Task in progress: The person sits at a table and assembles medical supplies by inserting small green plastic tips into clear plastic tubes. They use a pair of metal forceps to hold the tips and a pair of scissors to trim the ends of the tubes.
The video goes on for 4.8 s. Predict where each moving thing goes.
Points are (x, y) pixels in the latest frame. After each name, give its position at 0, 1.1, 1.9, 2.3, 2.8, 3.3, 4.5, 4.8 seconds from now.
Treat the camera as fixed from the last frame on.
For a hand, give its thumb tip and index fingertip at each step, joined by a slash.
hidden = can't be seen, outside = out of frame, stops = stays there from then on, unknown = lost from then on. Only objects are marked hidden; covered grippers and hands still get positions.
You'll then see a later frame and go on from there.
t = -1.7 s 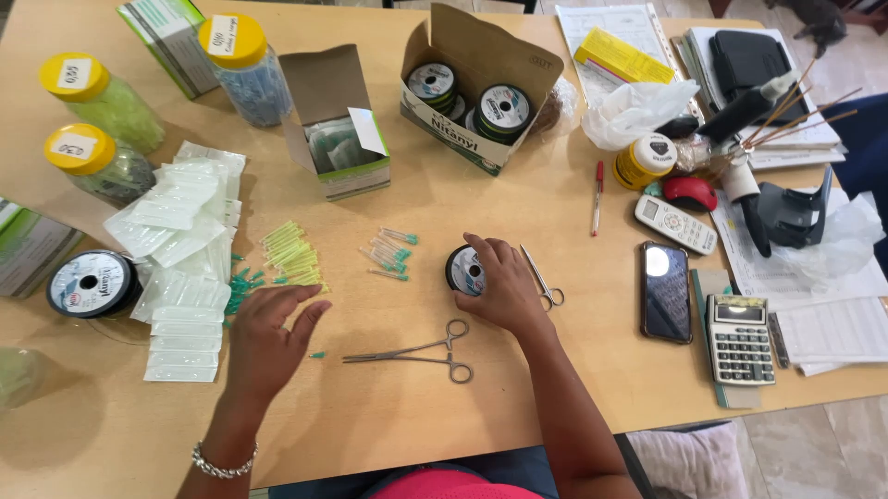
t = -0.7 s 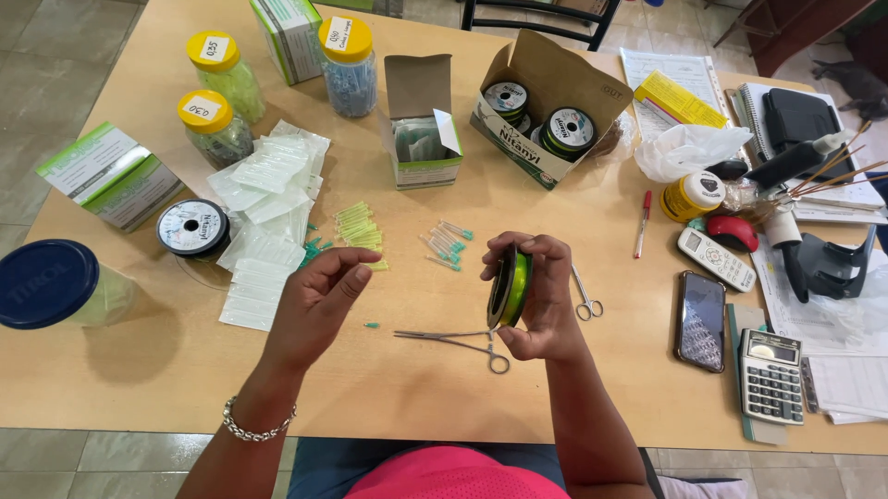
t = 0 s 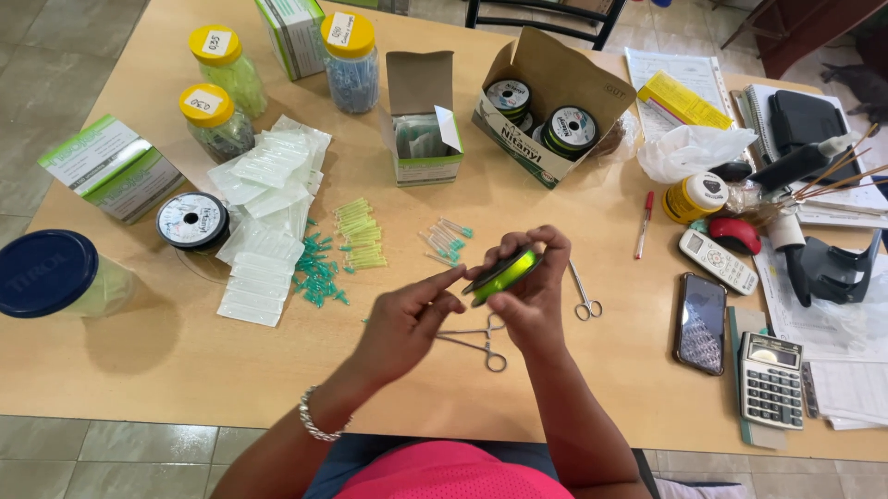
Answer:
small black spool of green nylon line: (504, 274) (590, 341) (568, 351) (537, 345) (521, 347) (530, 277) stops
left hand: (457, 300)/(467, 269) (214, 204)/(219, 197) (72, 136)/(77, 134) (13, 182)/(41, 136) unknown
right hand: (488, 300)/(534, 235) (641, 343)/(574, 318) (535, 309)/(518, 316) (508, 304)/(503, 314) (488, 307)/(494, 316) (511, 287)/(513, 291) (498, 263)/(508, 262) (541, 260)/(539, 237)

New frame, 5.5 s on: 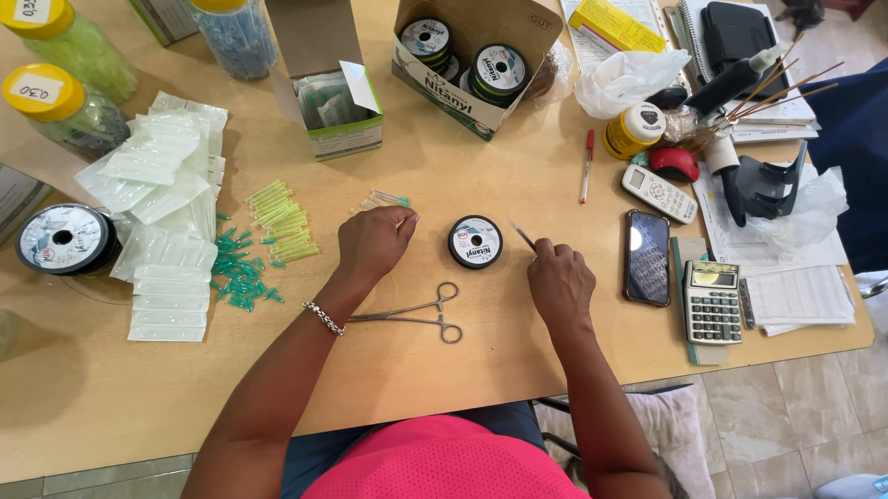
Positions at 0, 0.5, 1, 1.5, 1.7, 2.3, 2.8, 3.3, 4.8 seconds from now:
small steel scissors: (529, 241) (439, 244) (528, 248) (517, 252) stops
length of thin nylon line: hidden hidden (372, 215) (336, 246) (421, 320) (426, 271) hidden hidden hidden
left hand: (414, 219)/(413, 222) (414, 227)/(414, 228) (361, 217)/(370, 215) (316, 245)/(334, 245) (396, 316)/(403, 317) (414, 292)/(421, 287) (335, 243)/(332, 238) (375, 244)/(369, 242) (380, 255)/(383, 239)
right hand: (542, 263)/(542, 254) (437, 239)/(435, 262) (522, 275)/(536, 261) (505, 270)/(508, 264) (427, 329)/(430, 309) (477, 244)/(483, 236) (521, 137)/(520, 134) (392, 246)/(393, 236) (394, 247)/(393, 247)

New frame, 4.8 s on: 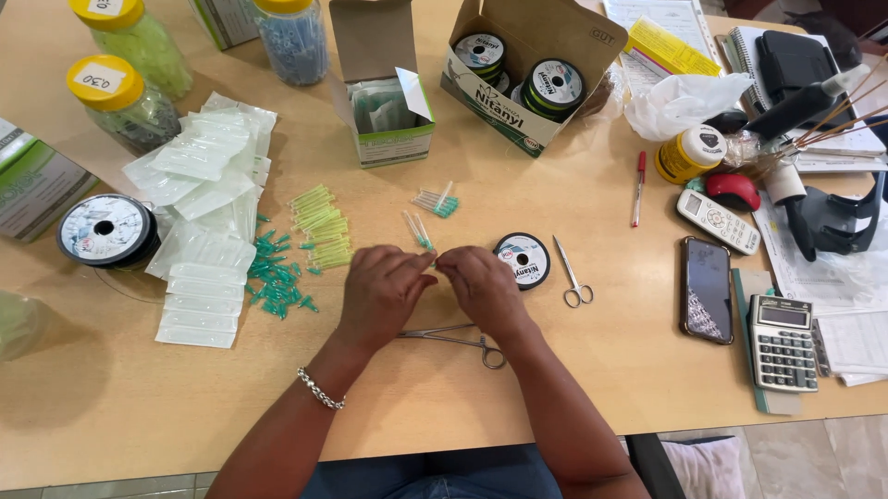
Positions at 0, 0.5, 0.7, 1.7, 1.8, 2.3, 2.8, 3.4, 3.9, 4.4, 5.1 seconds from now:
needle with green plastic hub: (431, 259) (379, 240) (366, 233) (378, 239) stops
length of thin nylon line: hidden (441, 251) (444, 239) hidden hidden hidden hidden hidden hidden (394, 253) (397, 256)
left hand: (428, 271)/(433, 254) (376, 239)/(379, 228) (361, 230)/(365, 221) (373, 236)/(373, 229) stops
right hand: (442, 264)/(441, 264) (467, 248)/(469, 242) (457, 239)/(458, 232) (420, 261)/(416, 266) (421, 261)/(417, 265) (422, 260)/(418, 264) (422, 261)/(416, 266) (422, 260)/(416, 265) (421, 259)/(417, 265) (412, 260)/(419, 256) (405, 265)/(413, 261)

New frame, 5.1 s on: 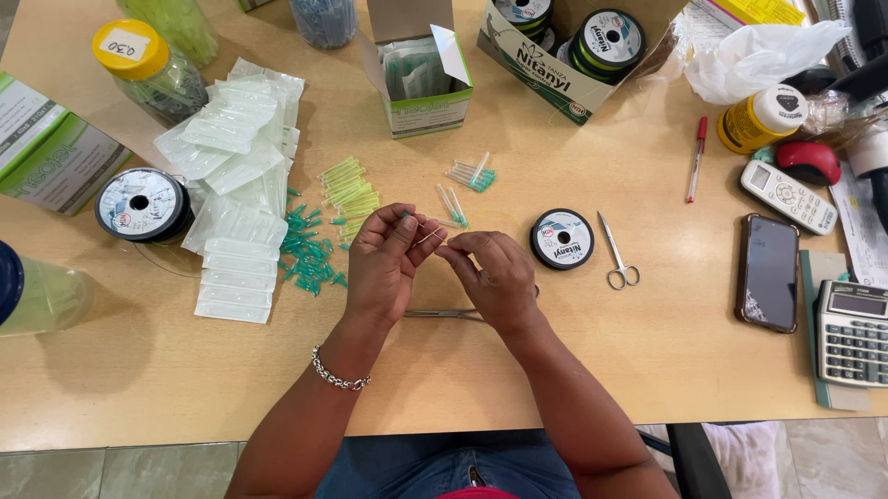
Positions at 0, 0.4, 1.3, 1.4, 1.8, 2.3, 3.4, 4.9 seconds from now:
needle with green plastic hub: (413, 222) (378, 205) (386, 205) (388, 205) (389, 206) (415, 217) (461, 263) (458, 254)
length of thin nylon line: (431, 236) (401, 217) (411, 221) (408, 220) (409, 222) hidden hidden hidden
left hand: (411, 217)/(410, 209) (377, 203)/(374, 191) (391, 209)/(380, 189) (392, 208)/(381, 189) (396, 209)/(382, 189) (422, 222)/(400, 193) (461, 275)/(450, 240) (459, 261)/(458, 248)
right hand: (440, 246)/(449, 242) (445, 245)/(452, 237) (453, 246)/(451, 242) (454, 247)/(451, 246) (457, 249)/(449, 248) (444, 249)/(458, 241) (524, 213)/(522, 207) (481, 227)/(482, 226)

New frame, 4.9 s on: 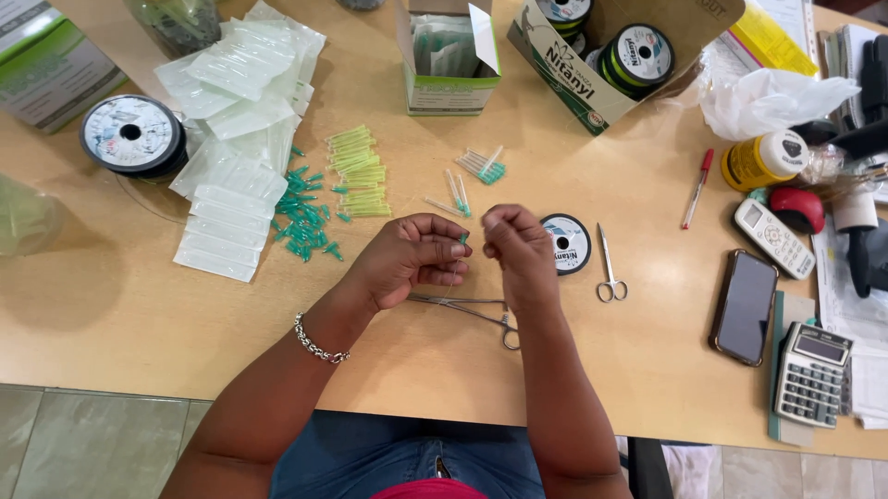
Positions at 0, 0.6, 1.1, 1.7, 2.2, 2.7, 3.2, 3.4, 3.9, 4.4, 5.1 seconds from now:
needle with green plastic hub: (462, 241) (461, 244) (462, 245) (461, 240) (464, 240) (465, 243) (380, 170) (350, 152) (432, 207) (452, 224) (384, 161)
left hand: (463, 248)/(462, 235) (461, 249)/(461, 234) (465, 251)/(464, 236) (463, 247)/(463, 234) (465, 248)/(464, 235) (465, 251)/(464, 238) (382, 172)/(377, 160) (351, 154)/(344, 145) (431, 203)/(421, 192) (449, 223)/(441, 214) (367, 163)/(363, 161)
right hand: (489, 218)/(490, 216) (544, 197)/(545, 189) (495, 216)/(499, 211) (479, 224)/(479, 210) (474, 226)/(476, 223) (476, 220)/(477, 218) (474, 245)/(494, 189) (483, 231)/(531, 176) (446, 234)/(463, 216) (466, 223)/(467, 220) (511, 343)/(501, 308)

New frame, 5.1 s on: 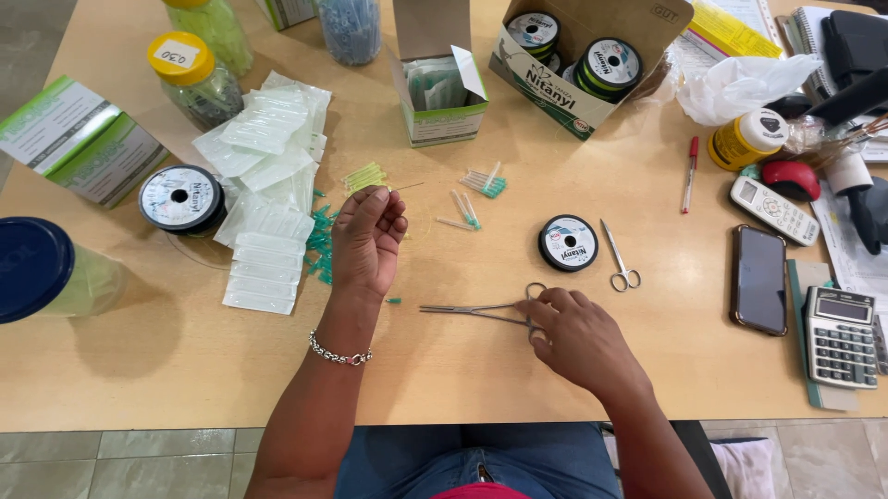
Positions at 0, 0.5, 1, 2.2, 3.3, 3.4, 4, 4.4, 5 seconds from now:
long metal forceps: (488, 312) (500, 315) (494, 308) (433, 249) stops
needle with green plastic hub: (400, 189) (378, 177) (373, 172) (415, 192) stops
left hand: (385, 192)/(382, 192) (363, 184)/(360, 184) (357, 185)/(355, 182) (403, 201)/(397, 206) (408, 199)/(410, 195) stops
right hand: (537, 340)/(523, 309) (548, 346)/(542, 312) (523, 351)/(528, 316) (433, 310)/(430, 300) (437, 307)/(438, 297) (438, 307)/(439, 297) (440, 307)/(439, 295) (442, 306)/(440, 298) (447, 308)/(441, 302)

